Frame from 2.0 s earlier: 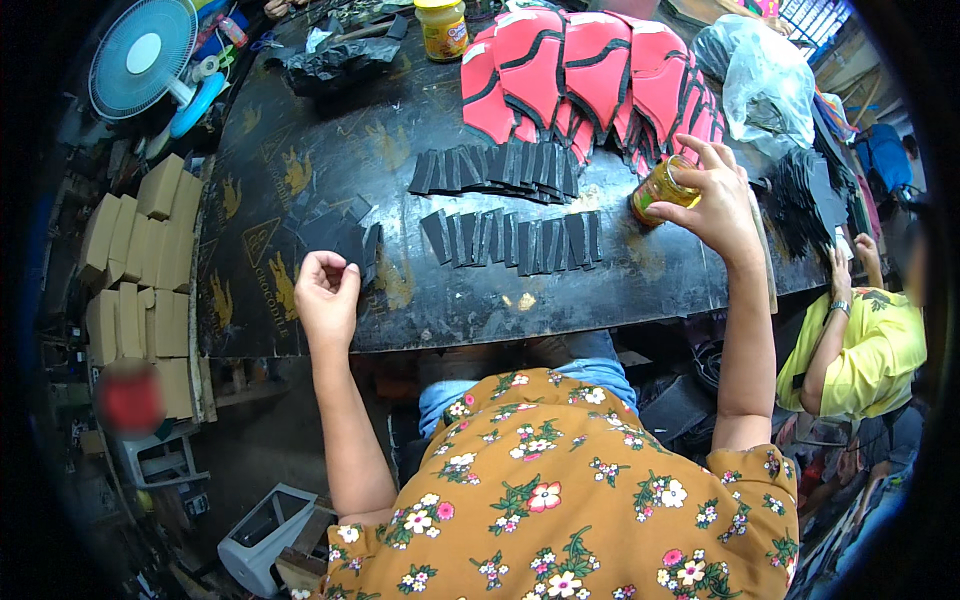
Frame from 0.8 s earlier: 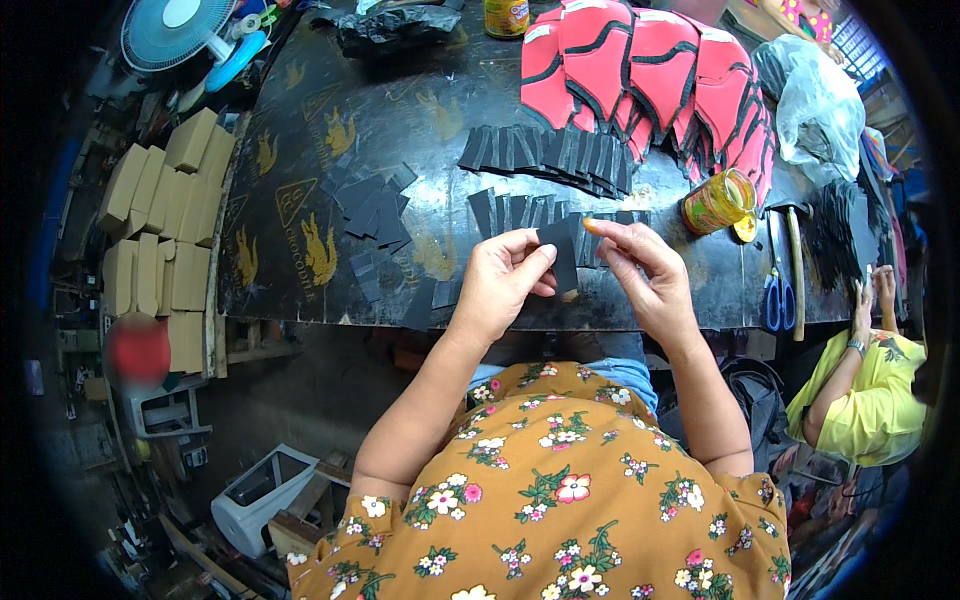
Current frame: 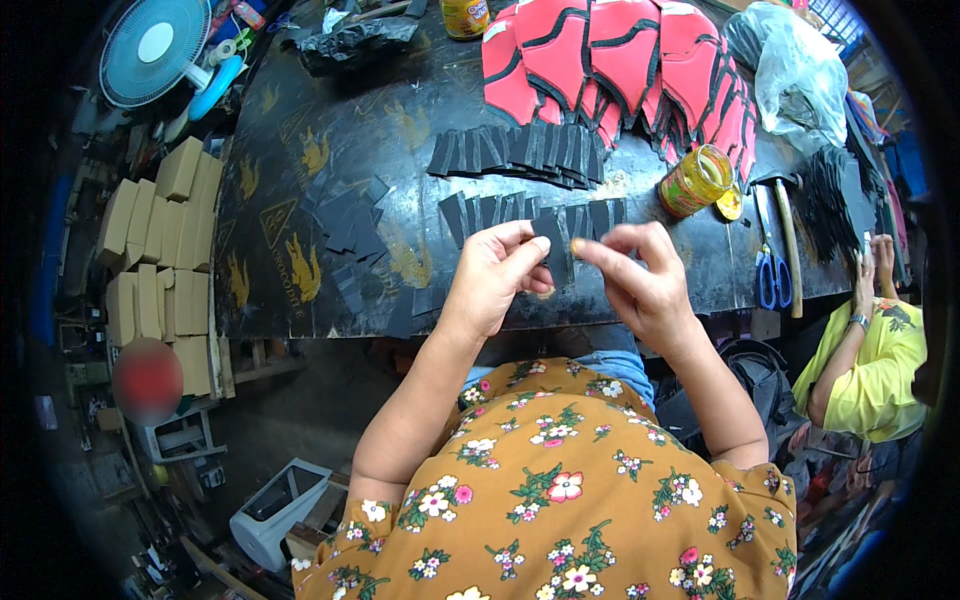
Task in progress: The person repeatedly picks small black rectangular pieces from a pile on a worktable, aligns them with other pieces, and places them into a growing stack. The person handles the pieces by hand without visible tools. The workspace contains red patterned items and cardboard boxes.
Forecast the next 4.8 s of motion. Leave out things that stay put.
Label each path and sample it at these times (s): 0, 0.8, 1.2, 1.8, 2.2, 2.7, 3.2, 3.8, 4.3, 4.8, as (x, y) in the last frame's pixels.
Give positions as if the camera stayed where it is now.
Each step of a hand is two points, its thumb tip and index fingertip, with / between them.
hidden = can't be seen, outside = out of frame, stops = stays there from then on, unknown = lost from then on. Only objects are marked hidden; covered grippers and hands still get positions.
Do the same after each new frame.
small black rectangular piece: (554, 249) (577, 235) (588, 229) (588, 229) (588, 229) hidden hidden hidden hidden hidden
small black rectangular piece: (402, 313) (402, 313) (397, 311) (385, 260) (403, 258) (425, 235) (493, 247) (538, 244) (549, 240) (578, 228)
left hand: (544, 241)/(548, 248) (567, 225)/(559, 199) (410, 331)/(383, 315) (379, 268)/(369, 256) (397, 261)/(383, 244) (451, 285)/(422, 251) (484, 245)/(485, 228) (522, 227)/(535, 230) (537, 221)/(547, 221) (572, 221)/(568, 203)
right hand: (608, 280)/(579, 251) (667, 269)/(666, 239) (686, 243)/(699, 215) (721, 184)/(738, 156) (623, 247)/(615, 182) (449, 244)/(437, 164) (512, 252)/(528, 172) (586, 255)/(551, 231) (599, 271)/(566, 242) (690, 269)/(689, 235)

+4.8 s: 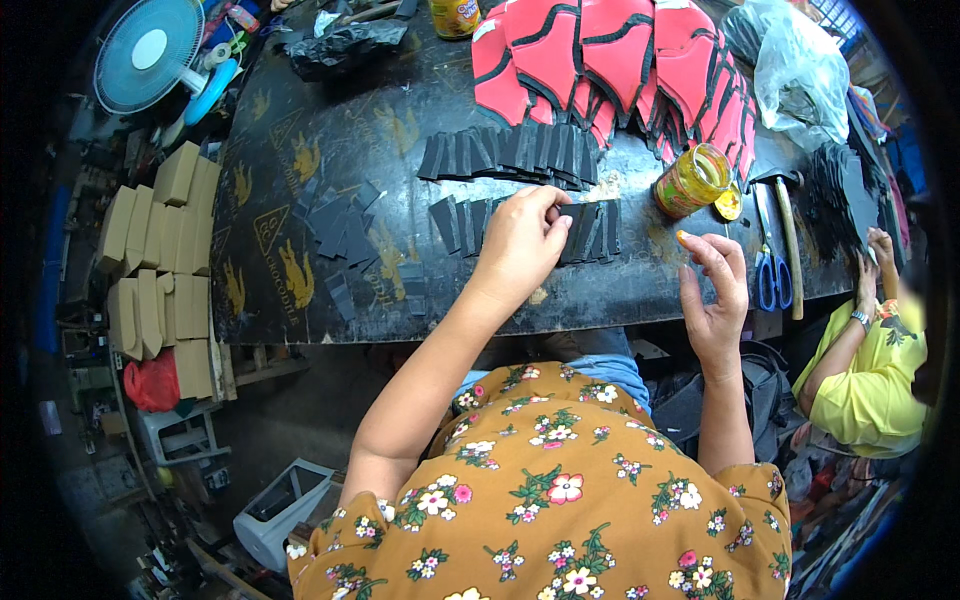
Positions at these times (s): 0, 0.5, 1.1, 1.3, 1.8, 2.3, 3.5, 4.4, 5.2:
small black rectangular piece: (413, 280) (413, 280) (427, 247) (516, 245) (549, 249) (529, 225) (546, 237) hidden hidden
small black rectangular piece: hidden hidden hidden hidden hidden hidden (368, 242) (522, 268) (526, 265)
left hand: (566, 224)/(561, 205) (421, 295)/(396, 258) (432, 266)/(419, 241) (507, 253)/(504, 225) (539, 254)/(543, 220) (527, 228)/(525, 195) (367, 252)/(354, 250) (517, 261)/(523, 237) (520, 261)/(532, 238)
right hand: (686, 272)/(685, 237) (700, 213)/(733, 169) (727, 184)/(753, 148) (713, 232)/(727, 200) (585, 255)/(556, 209) (636, 276)/(620, 249) (673, 235)/(695, 201) (666, 265)/(657, 244) (590, 299)/(556, 276)

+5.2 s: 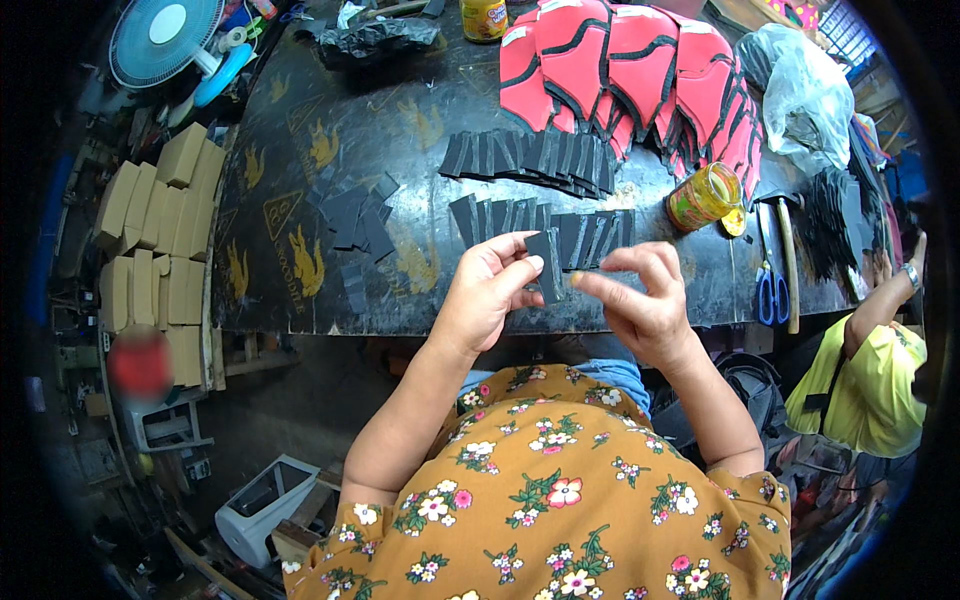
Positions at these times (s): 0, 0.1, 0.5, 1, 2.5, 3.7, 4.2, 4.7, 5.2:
small black rectangular piece: (546, 265) (554, 273) (558, 270) (561, 237) (559, 241) hidden hidden hidden hidden
small black rectangular piece: hidden hidden hidden hidden (521, 254) (558, 263) (550, 234) hidden hidden
left hand: (539, 261)/(551, 240) (544, 265)/(555, 242) (551, 260)/(562, 237) (553, 235)/(553, 211) (518, 259)/(511, 228) (554, 266)/(559, 239) (548, 237)/(541, 214) (393, 228)/(364, 217) (388, 260)/(378, 246)
right hand: (605, 303)/(576, 277) (609, 275)/(577, 248) (615, 267)/(577, 239) (663, 289)/(647, 259) (714, 261)/(721, 242) (605, 279)/(572, 254) (633, 294)/(625, 267) (667, 276)/(668, 245) (692, 217)/(714, 185)

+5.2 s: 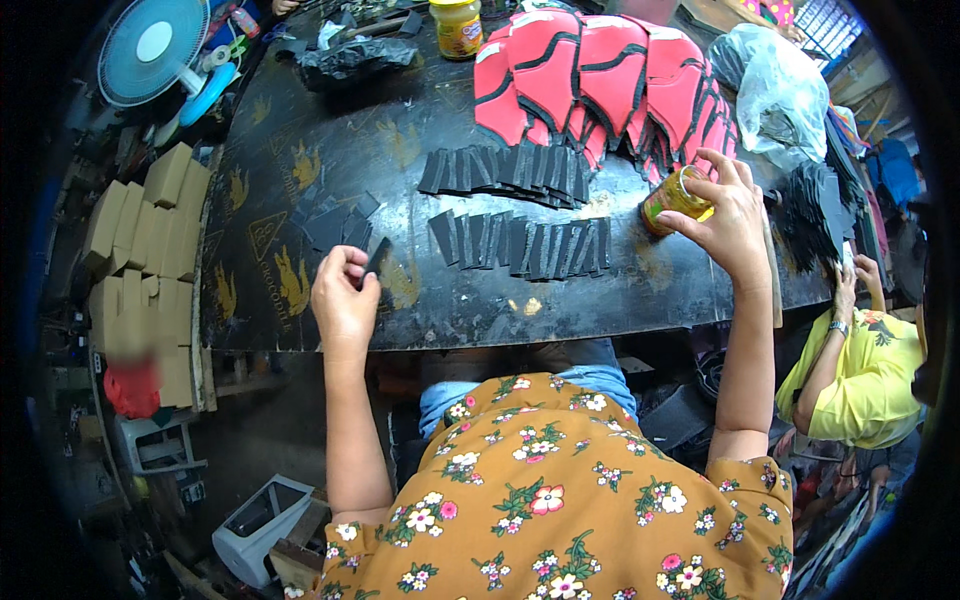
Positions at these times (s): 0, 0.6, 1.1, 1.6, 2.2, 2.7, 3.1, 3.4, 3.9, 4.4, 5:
small black rectangular piece: (375, 258) (473, 275) (513, 283) (512, 279) (427, 240) (428, 241) (428, 241) (428, 241) (428, 241) (428, 241) hidden
small black rectangular piece: hidden hidden hidden hidden hidden hidden (321, 245) (370, 254) (513, 272) (526, 273) (475, 241)
left hand: (372, 277)/(361, 264) (466, 284)/(462, 270) (508, 273)/(515, 266) (507, 269)/(515, 260) (428, 231)/(419, 215) (342, 246)/(318, 241) (303, 248)/(299, 243) (342, 244)/(353, 231) (509, 273)/(504, 236) (520, 272)/(521, 236) (469, 235)/(470, 216)
right hand: (667, 221)/(688, 187) (643, 286)/(653, 229) (564, 285)/(549, 245) (562, 308)/(528, 284) (602, 298)/(593, 270) (641, 275)/(641, 243) (678, 217)/(700, 186) (689, 202)/(711, 187) (618, 294)/(595, 268) (577, 301)/(537, 277) (604, 294)/(591, 271)

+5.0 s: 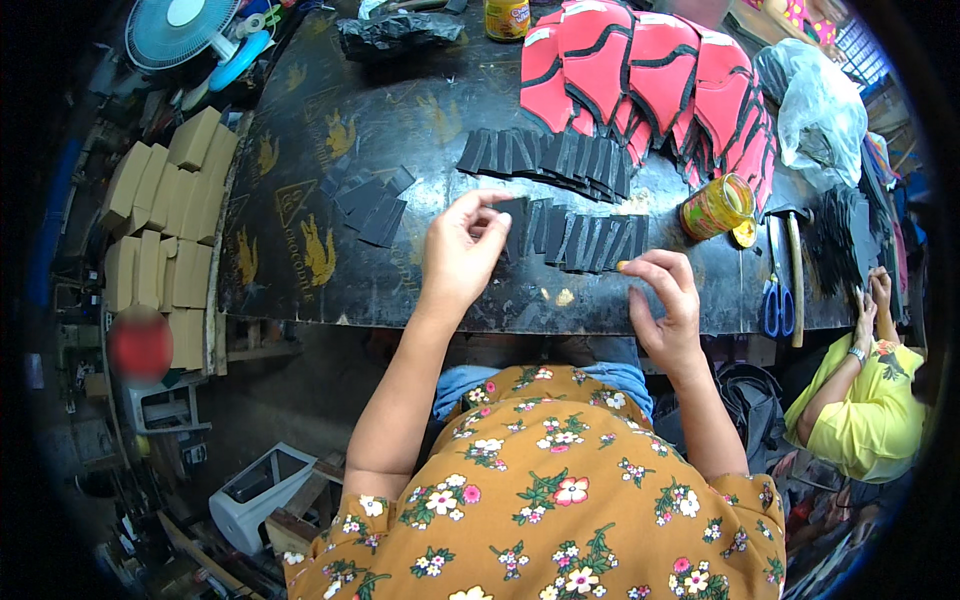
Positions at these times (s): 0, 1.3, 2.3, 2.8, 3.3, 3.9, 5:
small black rectangular piece: hidden (373, 219) (557, 263) (558, 258) (519, 226) (544, 232) hidden
left hand: (506, 219)/(509, 199) (350, 224)/(350, 216) (554, 259)/(555, 227) (557, 252)/(560, 222) (506, 222)/(505, 193) (537, 226)/(537, 204) (342, 219)/(347, 206)
right hand: (636, 292)/(627, 268) (707, 225)/(729, 196) (613, 268)/(583, 241) (608, 291)/(578, 275) (612, 309)/(586, 293) (640, 280)/(642, 245) (714, 218)/(735, 195)

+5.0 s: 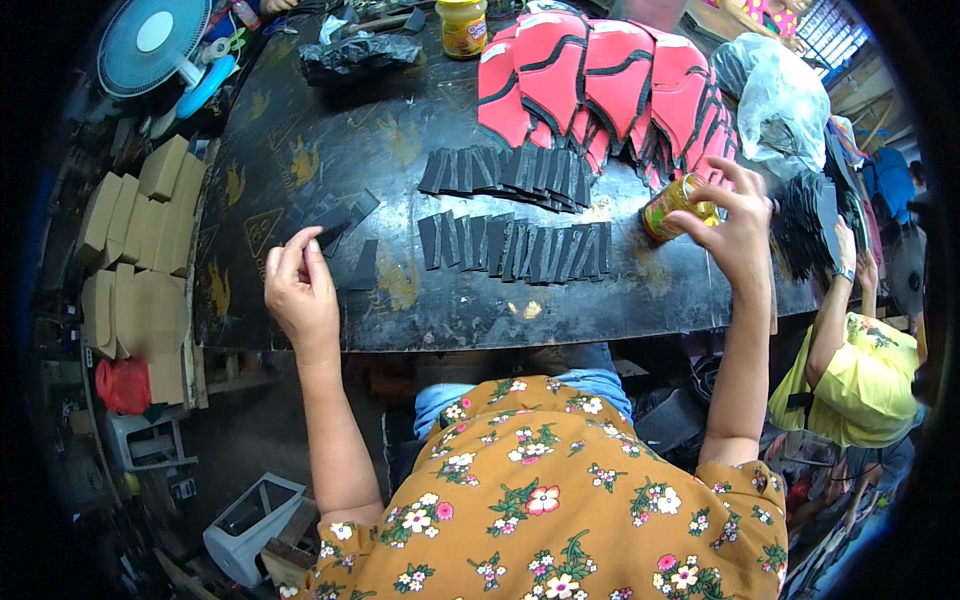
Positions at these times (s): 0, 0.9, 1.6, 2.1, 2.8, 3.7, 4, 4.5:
small black rectangular piece: (331, 235) (520, 264) (482, 244) hidden hidden hidden hidden hidden
small black rectangular piece: (363, 265) (363, 265) (363, 265) (356, 265) (388, 278) (529, 285) (506, 267) (457, 250)
left hand: (310, 247)/(314, 234) (514, 266)/(510, 227) (478, 241)/(478, 219) (376, 276)/(351, 259) (368, 253)/(382, 240) (528, 273)/(531, 245) (506, 256)/(509, 231) (468, 240)/(465, 221)
right hand: (676, 219)/(697, 194) (559, 264)/(526, 230) (604, 296)/(599, 265) (625, 283)/(631, 250) (701, 206)/(727, 190) (575, 279)/(544, 255) (582, 332)/(553, 319) (620, 290)/(616, 262)

